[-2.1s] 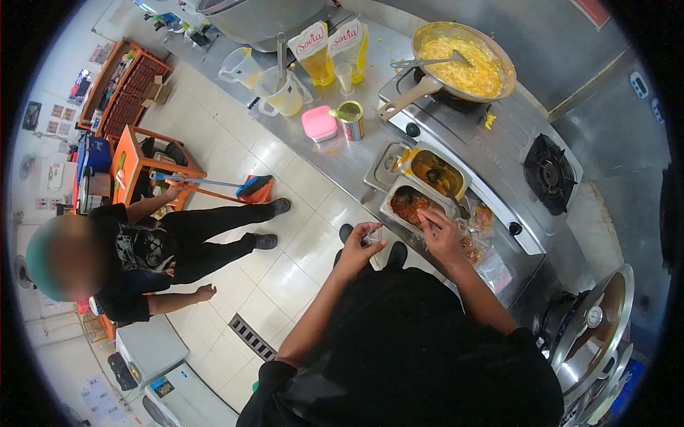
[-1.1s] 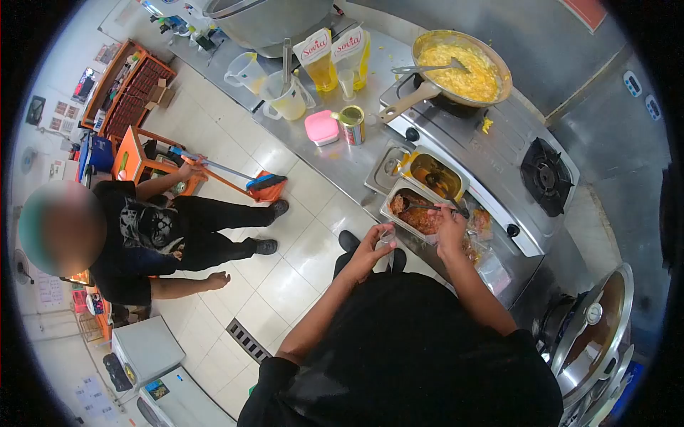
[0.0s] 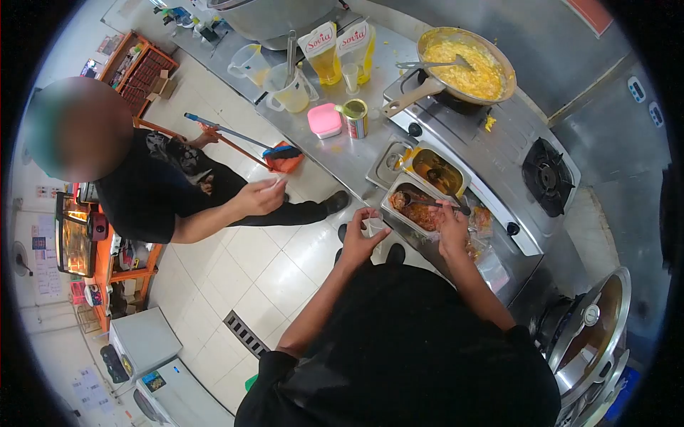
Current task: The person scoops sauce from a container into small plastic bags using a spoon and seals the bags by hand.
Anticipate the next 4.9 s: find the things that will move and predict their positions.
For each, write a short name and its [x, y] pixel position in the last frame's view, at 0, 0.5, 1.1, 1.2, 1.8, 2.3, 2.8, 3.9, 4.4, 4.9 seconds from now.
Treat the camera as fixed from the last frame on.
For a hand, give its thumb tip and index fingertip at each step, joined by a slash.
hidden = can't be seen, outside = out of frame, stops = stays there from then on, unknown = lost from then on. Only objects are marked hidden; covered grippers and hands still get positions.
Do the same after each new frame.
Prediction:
black long-handled spoon: [427, 204] [429, 205] [434, 210] [442, 209] [467, 219] [455, 239] [460, 231] [445, 197] [441, 197] [437, 198]
small clear plastic bag: [373, 226] [372, 229] [375, 232] [382, 226] [424, 207] [425, 209] [428, 205] [416, 215] [432, 218] [444, 232]
bunch of empty clear plastic bags: hidden hidden [443, 240] [448, 243] [467, 258] [465, 276] [469, 271] [471, 241] [454, 254] [459, 259]
left hand: [388, 228]/[372, 208] [387, 232]/[369, 213] [395, 232]/[378, 212] [398, 228]/[382, 206] [439, 224]/[420, 181] [437, 220]/[420, 176] [442, 217]/[422, 173] [426, 222]/[412, 192] [439, 233]/[433, 202] [433, 227]/[434, 222]
right hand: [445, 199]/[439, 200] [436, 198]/[428, 200] [456, 209]/[447, 208] [463, 212]/[456, 209] [494, 229]/[483, 223] [471, 255]/[469, 249] [479, 253]/[475, 245] [466, 225]/[475, 209] [443, 239]/[449, 228] [458, 234]/[459, 231]

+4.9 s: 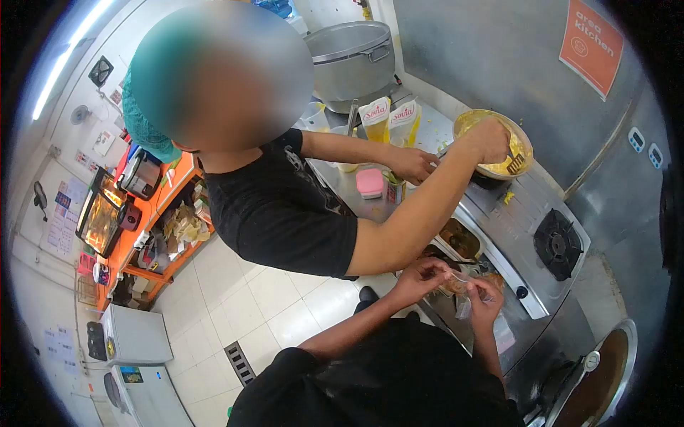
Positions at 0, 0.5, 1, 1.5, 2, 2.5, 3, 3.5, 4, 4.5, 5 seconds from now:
small clear plastic bag: [456, 282] [456, 290] [475, 316] [477, 324] [487, 317] hidden hidden hidden hidden hidden hidden
bunch of empty clear plastic bags: [467, 304] [481, 305] [490, 329] [494, 342] [501, 332] [423, 336] [342, 329] [275, 315] [259, 323] [262, 319] [297, 325]
left hand: [447, 273]/[449, 271] [452, 280]/[452, 277] [477, 309]/[479, 303] [478, 312]/[480, 309] [441, 292]/[442, 287] [321, 362]/[321, 355] [287, 377]/[298, 369] [257, 334]/[259, 324] [243, 322]/[246, 316] [247, 318]/[250, 317] [248, 306]/[252, 307]
right hand: [468, 283]/[470, 280] [472, 291]/[474, 288] [485, 313]/[487, 311] [490, 326]/[492, 323] [504, 315]/[505, 313] [427, 355]/[435, 355] [355, 355]/[362, 362] [277, 297]/[270, 303] [256, 315]/[259, 313] [259, 322]/[262, 315] [284, 321]/[289, 326]

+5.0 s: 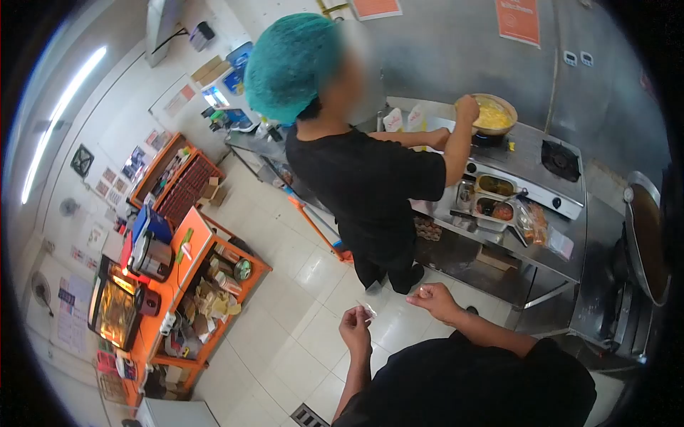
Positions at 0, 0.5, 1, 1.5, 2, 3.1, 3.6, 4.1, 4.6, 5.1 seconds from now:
black long-handled spoon: [499, 202] [499, 202] [499, 202] [499, 202] [499, 202] [502, 195] [503, 193] [513, 197] [509, 188] [511, 187]
small clear plastic bag: [367, 313] [449, 276] [508, 227] [502, 222] [511, 222] [492, 215] [496, 209] [490, 214] [485, 220] [489, 221]
bunch of empty clear plastic bags: [423, 294] [471, 283] [518, 227] hidden hidden hidden hidden [520, 206] [514, 197] [513, 201]
left hand: [362, 305]/[365, 306] [447, 279]/[450, 279] [504, 226]/[501, 225] [502, 220]/[501, 225] [511, 227]/[501, 234] [501, 213]/[488, 207] [506, 209]/[490, 197] [500, 214]/[485, 207] [494, 221]/[484, 215] [497, 224]/[488, 215]
right hand: [409, 297]/[415, 300] [459, 280]/[460, 275] [509, 226]/[507, 223] [508, 221]/[507, 217] [517, 216]/[520, 216] [511, 187]/[512, 186] [504, 190]/[502, 190] [511, 202]/[510, 204] [506, 190]/[504, 195] [503, 195]/[501, 198]

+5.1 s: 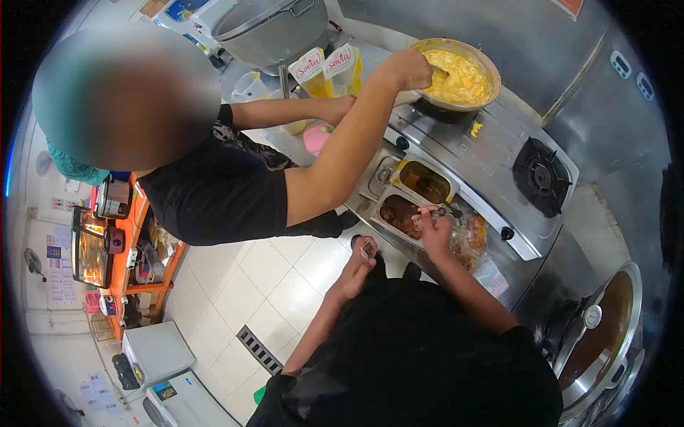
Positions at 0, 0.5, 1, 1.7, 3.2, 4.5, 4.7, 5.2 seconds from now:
black long-handled spoon: [421, 216] [414, 224] [414, 224] [414, 224] [407, 216] [427, 215] [441, 217] [458, 222]
small clear plastic bag: [368, 252] [373, 250] [407, 262] [405, 259] [371, 251] [373, 237] [385, 225] [408, 219]
bunch of empty clear plastic bags: [434, 219] [431, 226] [425, 254] [442, 253] [429, 226] [440, 242] [451, 243] [465, 251]
left hand: [376, 262]/[373, 242] [383, 253]/[371, 233] [406, 271]/[406, 236] [408, 267]/[405, 241] [383, 257]/[369, 234] [386, 243]/[366, 218] [395, 235]/[377, 210] [417, 226]/[405, 199]
right hand: [422, 208]/[418, 209] [420, 221]/[422, 217] [414, 257]/[411, 259] [427, 257]/[433, 258] [415, 211]/[415, 211] [445, 211]/[436, 213] [461, 215]/[453, 215] [482, 222]/[472, 219]

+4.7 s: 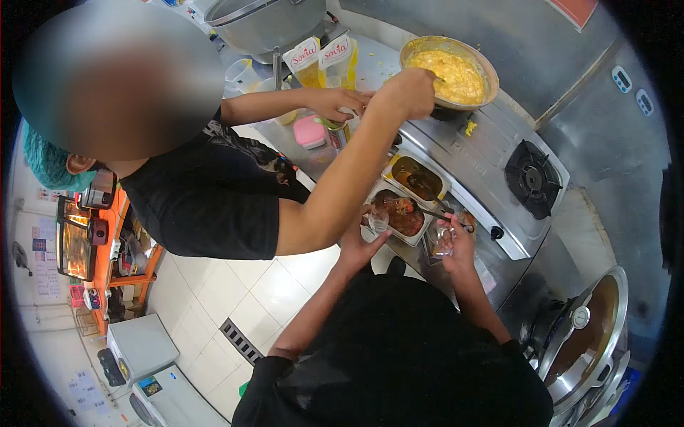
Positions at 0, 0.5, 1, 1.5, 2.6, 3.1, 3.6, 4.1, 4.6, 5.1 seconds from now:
black long-handled spoon: [434, 215] [454, 221] [440, 242] [437, 220] hidden hidden [420, 232] stops
small clear plastic bag: [377, 221] [402, 216] [399, 219] [390, 219] [410, 236] [419, 232] [419, 235] [422, 252] [436, 262] [454, 277]
bunch of empty clear plastic bags: [442, 241] [458, 250] [452, 240] [443, 249] [438, 253] [447, 259] [461, 252] [458, 262] [461, 274] [471, 288]
left hand: [387, 231]/[369, 205] [410, 223]/[399, 195] [411, 221]/[401, 194] [402, 224]/[389, 197] [414, 246]/[411, 212] [426, 251]/[413, 210] [397, 231]/[398, 224] [409, 247]/[410, 241] [430, 258]/[431, 252] [452, 273]/[454, 269]
right hand: [454, 213]/[445, 213] [476, 222]/[466, 219] [446, 253]/[442, 247] [454, 223]/[453, 214] [424, 245]/[420, 225] [429, 245]/[438, 233] [441, 234]/[445, 228] [439, 247]/[443, 243] [445, 263]/[449, 258] [457, 278]/[462, 272]

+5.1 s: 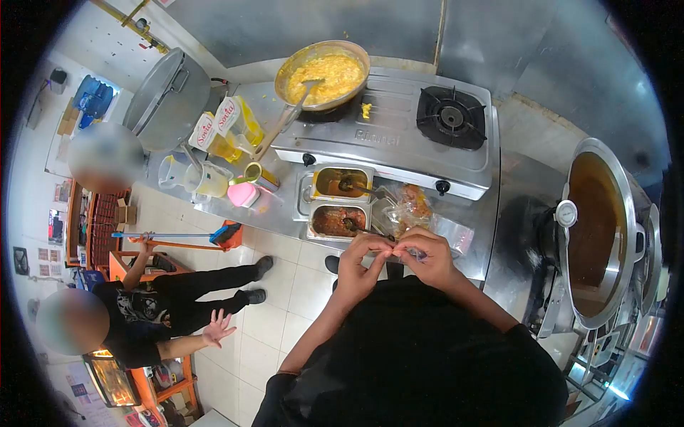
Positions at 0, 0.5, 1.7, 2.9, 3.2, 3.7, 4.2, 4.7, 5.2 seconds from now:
small clear plastic bag: hidden hidden hidden [247, 392] [252, 384] [249, 389] [253, 392] [257, 386] [282, 368]
bunch of empty clear plastic bags: [417, 254] [431, 251] [262, 359] [246, 385] [249, 375] [252, 374] hidden hidden hidden
left hand: [389, 250]/[388, 246] [375, 261]/[377, 247] [253, 395]/[259, 391] [241, 393]/[243, 388] [250, 387]/[254, 381] [241, 389]/[245, 383] [252, 390]/[255, 387] [255, 386]/[258, 383] [277, 364]/[284, 366]
right hand: [397, 252]/[398, 244] [411, 251]/[411, 248] [241, 348]/[253, 357] [235, 383]/[239, 381] [238, 372]/[244, 370] [242, 370]/[241, 367] [253, 398]/[250, 394] [259, 390]/[257, 384] [282, 370]/[283, 364]

